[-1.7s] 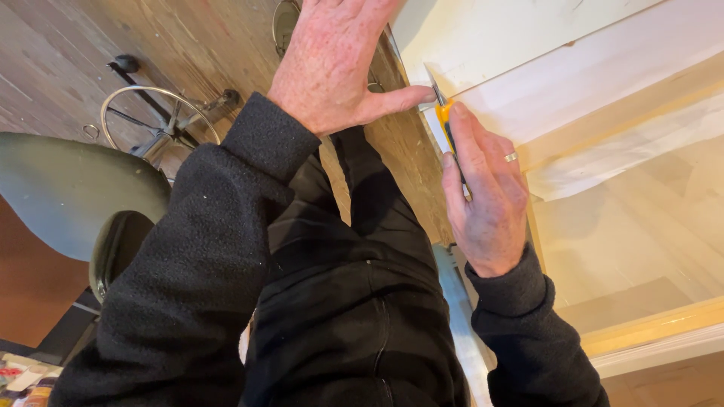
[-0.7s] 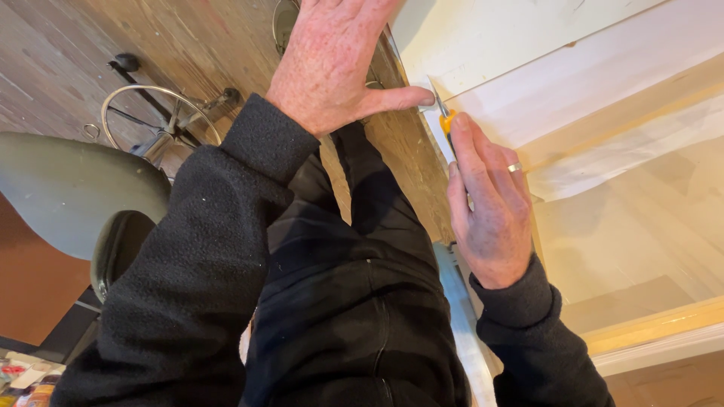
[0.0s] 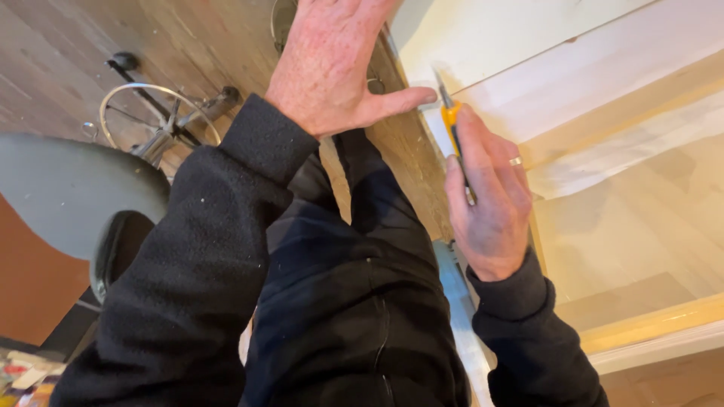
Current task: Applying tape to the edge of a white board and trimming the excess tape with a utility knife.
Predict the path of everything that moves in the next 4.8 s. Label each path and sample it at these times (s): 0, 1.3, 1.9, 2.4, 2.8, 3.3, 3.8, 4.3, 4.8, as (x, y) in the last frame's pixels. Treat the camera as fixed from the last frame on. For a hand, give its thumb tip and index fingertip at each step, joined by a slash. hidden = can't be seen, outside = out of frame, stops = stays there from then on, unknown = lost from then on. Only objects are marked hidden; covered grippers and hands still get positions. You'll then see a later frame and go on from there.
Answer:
right hand: (456, 168)/(466, 117) (456, 164)/(455, 116) (461, 176)/(459, 123) (457, 176)/(470, 123) (441, 168)/(464, 112) (449, 162)/(468, 105) (447, 160)/(465, 101) stops

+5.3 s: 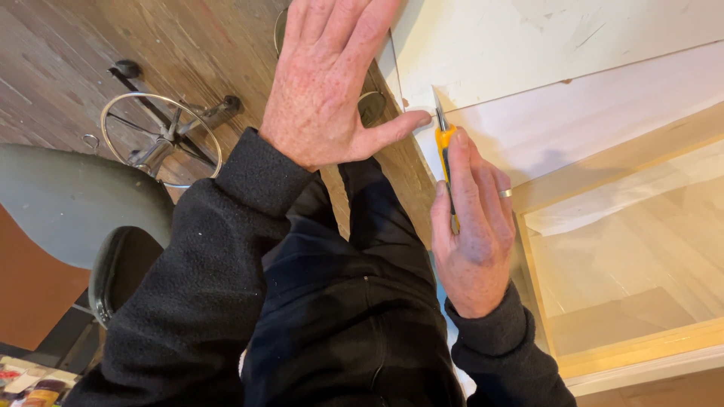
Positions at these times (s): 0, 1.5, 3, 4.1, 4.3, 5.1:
yellow and black utility knife: (445, 154) (446, 140) (460, 138) (454, 133) stops
left hand: (429, 110)/outside (438, 96)/outside (436, 77)/outside (440, 102)/outside (447, 99)/outside (448, 90)/outside
right hand: (443, 192)/(455, 136) (445, 179)/(454, 122) (451, 177)/(473, 123) (446, 171)/(468, 115) (444, 170)/(462, 114) (445, 172)/(459, 113)

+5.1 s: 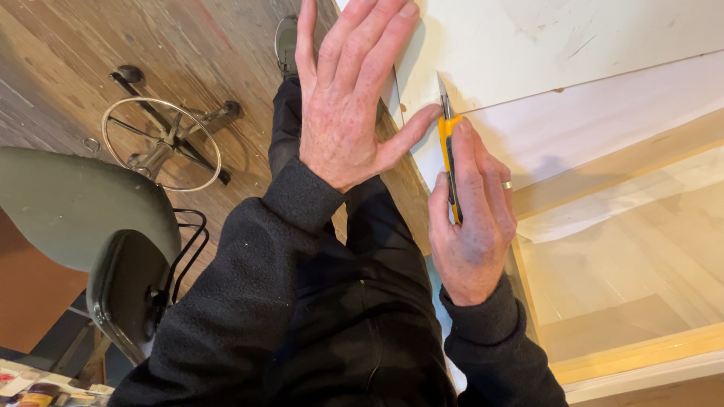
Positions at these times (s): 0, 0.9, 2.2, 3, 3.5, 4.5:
yellow and black utility knife: (449, 146) (450, 145) (455, 150) (450, 147) (450, 144) (453, 166)
right hand: (442, 183)/(458, 130) (447, 185)/(459, 130) (450, 185)/(466, 133) (444, 183)/(460, 130) (444, 182)/(459, 127) (449, 201)/(462, 149)

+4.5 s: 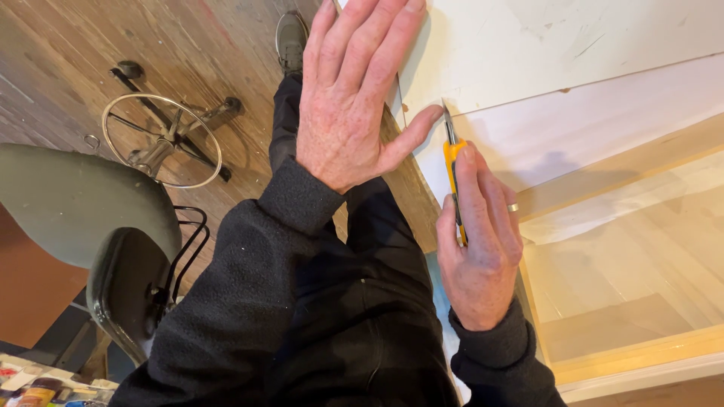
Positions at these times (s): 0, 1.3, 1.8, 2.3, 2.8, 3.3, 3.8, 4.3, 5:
yellow and black utility knife: (454, 170) (453, 146) (456, 150) (456, 165) (458, 148) (456, 144) (457, 149) (458, 156) (462, 141)
left hand: (443, 103)/(414, 10) (447, 106)/(414, 13) (445, 107)/(414, 9) (442, 103)/(413, 8) (456, 102)/(415, 8) (450, 97)/(413, 11) (442, 101)/(413, 8) (442, 99)/(413, 3) (455, 91)/(413, 2)
right hand: (450, 205)/(463, 153) (449, 186)/(463, 130) (452, 191)/(463, 135) (454, 201)/(466, 147) (451, 186)/(469, 134) (450, 184)/(464, 131) (454, 187)/(465, 131) (456, 196)/(467, 142) (455, 180)/(471, 127)

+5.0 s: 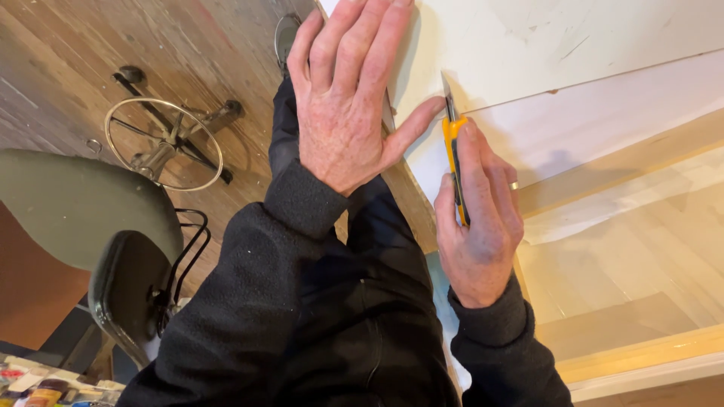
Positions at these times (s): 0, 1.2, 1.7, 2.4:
yellow and black utility knife: (455, 147) (455, 158) (467, 164) (456, 144)
right hand: (449, 185)/(462, 134) (455, 196)/(464, 143) (458, 196)/(476, 145) (452, 181)/(466, 125)

